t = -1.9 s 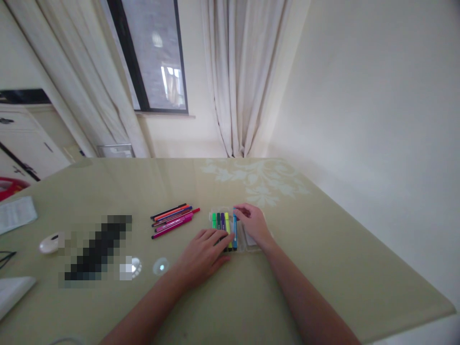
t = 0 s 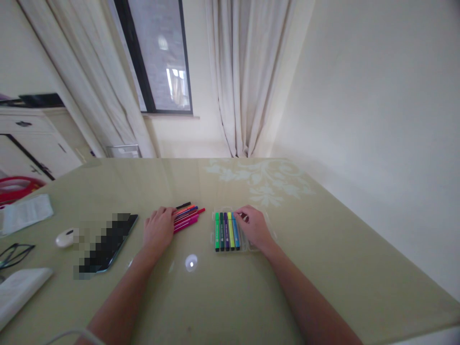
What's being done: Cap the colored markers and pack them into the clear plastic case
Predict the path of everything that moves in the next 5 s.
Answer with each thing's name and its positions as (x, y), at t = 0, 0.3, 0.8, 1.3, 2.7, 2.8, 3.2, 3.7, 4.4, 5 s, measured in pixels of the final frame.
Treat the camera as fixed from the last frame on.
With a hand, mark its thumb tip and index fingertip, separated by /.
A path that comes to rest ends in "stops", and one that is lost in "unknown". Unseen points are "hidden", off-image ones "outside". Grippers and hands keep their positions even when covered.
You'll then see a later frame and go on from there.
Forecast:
orange marker: (184, 211) (184, 212) (220, 224) (244, 210) (240, 230) (240, 230) (239, 232) (233, 231) stops
magenta marker: (185, 221) (185, 221) (185, 221) (185, 221) (185, 221) (185, 221) (185, 221) (171, 232) (203, 220) (208, 234)
left hand: (174, 212)/(175, 213) (176, 213)/(178, 214) (219, 229)/(222, 224) (232, 250)/(238, 239) (231, 254)/(243, 241) (230, 254)/(242, 242) (231, 254)/(243, 245) (207, 225)/(208, 225) (210, 215)/(212, 215) (211, 216)/(206, 215)
right hand: (235, 214)/(233, 217) (238, 212)/(236, 215) (231, 212)/(232, 211) (254, 198)/(254, 195) (239, 211)/(236, 209) (239, 212)/(235, 209) (239, 218)/(234, 218) (238, 216)/(235, 218) (225, 217)/(224, 219) (210, 238)/(210, 222)

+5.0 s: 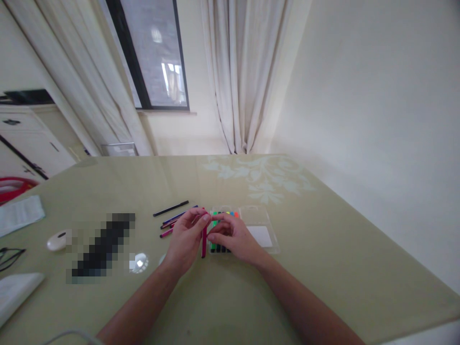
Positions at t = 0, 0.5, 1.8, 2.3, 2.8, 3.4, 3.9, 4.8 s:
magenta marker: (204, 237) (220, 232) (239, 230) stops
pink marker: (168, 233) (168, 233) (168, 233) (168, 233) (191, 220) (221, 226) (230, 222) (244, 229)
left hand: (209, 215)/(204, 214) (210, 214)/(212, 214) (225, 252)/(243, 243) (231, 250)/(239, 239) (191, 218)/(187, 219) (219, 228)/(221, 223) (220, 235)/(230, 231) (234, 255)/(238, 246)
right hand: (208, 238)/(208, 221) (221, 229)/(219, 209) (239, 224)/(233, 213) (239, 220)/(235, 223) (244, 206)/(241, 210) (235, 206)/(234, 208) (236, 205)/(237, 202) (243, 208)/(239, 205)

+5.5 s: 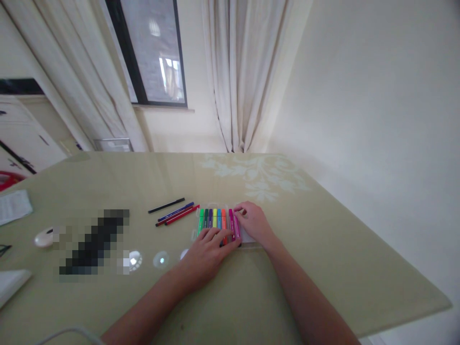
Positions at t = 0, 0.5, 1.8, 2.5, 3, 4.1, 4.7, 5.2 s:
red marker: (183, 215) (183, 215) (246, 218) (238, 229) (235, 229) stops
brown marker: (164, 222) (164, 222) (164, 222) (164, 222) (164, 222) (180, 212) (211, 217) (242, 224)
left hand: (220, 251)/(240, 241) (219, 234)/(225, 227) (231, 257)/(235, 233) (227, 252)/(235, 240) (228, 252)/(237, 242) (178, 214)/(177, 216) (214, 223)/(213, 218) (230, 256)/(240, 237)
right hand: (236, 212)/(232, 211) (236, 213)/(232, 213) (247, 197)/(247, 192) (237, 206)/(238, 204) (231, 215)/(229, 214) (236, 209)/(234, 212) (222, 212)/(221, 210) (243, 203)/(239, 201)

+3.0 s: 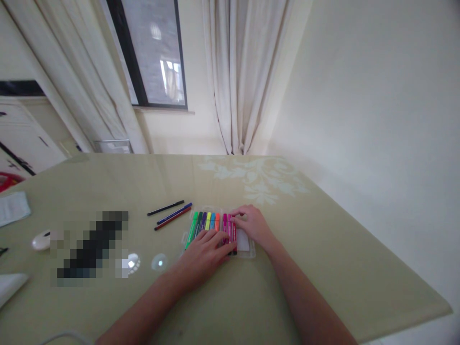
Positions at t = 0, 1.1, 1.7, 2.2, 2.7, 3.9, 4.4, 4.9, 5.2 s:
clear plastic marker case: (222, 233) (220, 234) (220, 234) (220, 233) (220, 233) (219, 234) (218, 233) (211, 233) (211, 233)
brown marker: (173, 218) (181, 215) (210, 223) (242, 229) (238, 234) (229, 229) stops
dark blue marker: (175, 214) (175, 214) (175, 214) (175, 214) (175, 214) (220, 222) (242, 223) (235, 232) (233, 233)
left hand: (227, 256)/(236, 246) (178, 217)/(176, 219) (213, 226)/(213, 221) (229, 260)/(240, 240) (224, 255)/(239, 246) (218, 229)/(217, 227) (229, 256)/(233, 238) (226, 255)/(238, 242) (224, 254)/(237, 242)
right hand: (230, 218)/(228, 218) (235, 212)/(233, 215) (221, 215)/(220, 214) (242, 206)/(239, 204) (237, 217)/(236, 217) (228, 211)/(228, 213) (240, 203)/(239, 201) (233, 216)/(231, 212) (233, 220)/(231, 220)

